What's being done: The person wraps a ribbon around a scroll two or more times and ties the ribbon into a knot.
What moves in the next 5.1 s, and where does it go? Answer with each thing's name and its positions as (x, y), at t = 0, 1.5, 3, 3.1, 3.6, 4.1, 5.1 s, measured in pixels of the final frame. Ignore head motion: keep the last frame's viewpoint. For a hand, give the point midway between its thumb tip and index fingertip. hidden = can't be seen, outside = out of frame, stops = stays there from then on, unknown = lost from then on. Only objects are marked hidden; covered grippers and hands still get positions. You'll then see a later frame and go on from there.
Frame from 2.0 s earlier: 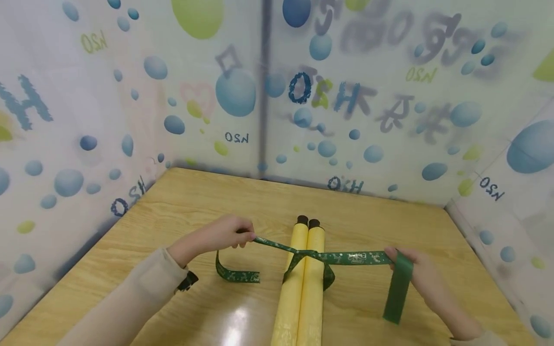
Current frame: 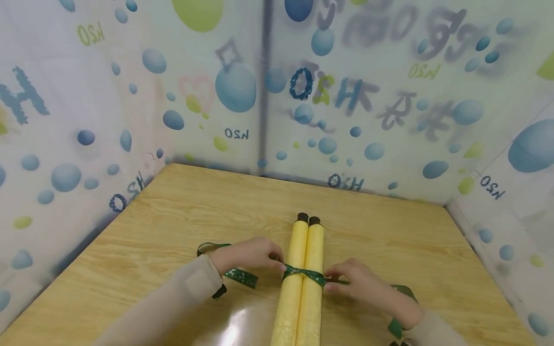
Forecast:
left hand: (280, 269) (275, 246) (298, 250) (297, 249) (295, 247) (296, 234) (296, 236)
right hand: (319, 282) (336, 289) (351, 288) (360, 289) (400, 279) (411, 263) (323, 209)

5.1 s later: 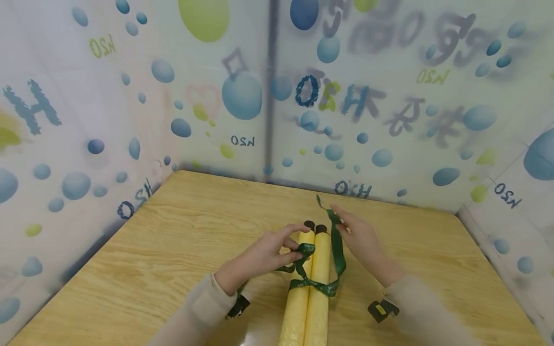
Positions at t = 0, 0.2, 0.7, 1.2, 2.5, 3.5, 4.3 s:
left hand: (302, 245) (301, 245) (300, 246) (300, 244) (261, 258) (246, 252) (285, 330)
right hand: (329, 216) (304, 221) (307, 226) (305, 247) stops

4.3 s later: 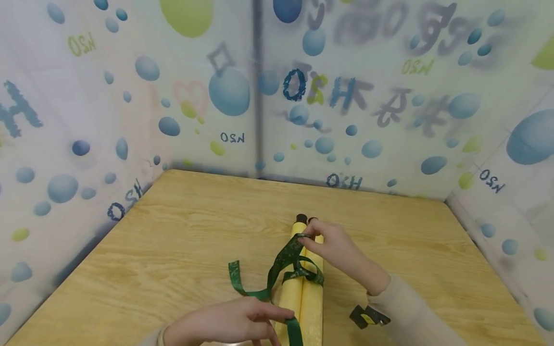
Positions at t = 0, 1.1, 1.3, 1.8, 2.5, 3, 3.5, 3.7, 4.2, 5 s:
left hand: (278, 322) (288, 241) (293, 246) (290, 246) (285, 242) (285, 242) (284, 244) (280, 246) (262, 256) (297, 297)
right hand: (297, 242) (296, 244) (295, 244) (300, 246) (308, 310) (356, 337) (306, 306) (312, 311) (314, 314) (312, 304)

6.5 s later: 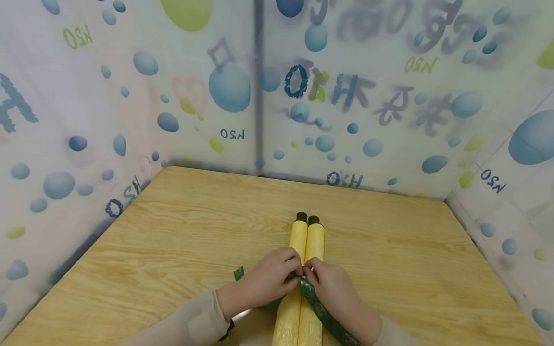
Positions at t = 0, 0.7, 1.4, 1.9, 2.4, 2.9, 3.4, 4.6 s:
green patterned ribbon: (306, 285) (305, 278) (306, 273) (306, 269) stops
left hand: (296, 279) (292, 274) (299, 264) (298, 263) (297, 262) (295, 267) (282, 262) (274, 261)
right hand: (301, 270) (311, 268) (308, 271) (307, 269) (305, 265) (310, 263) (315, 264) (322, 267)

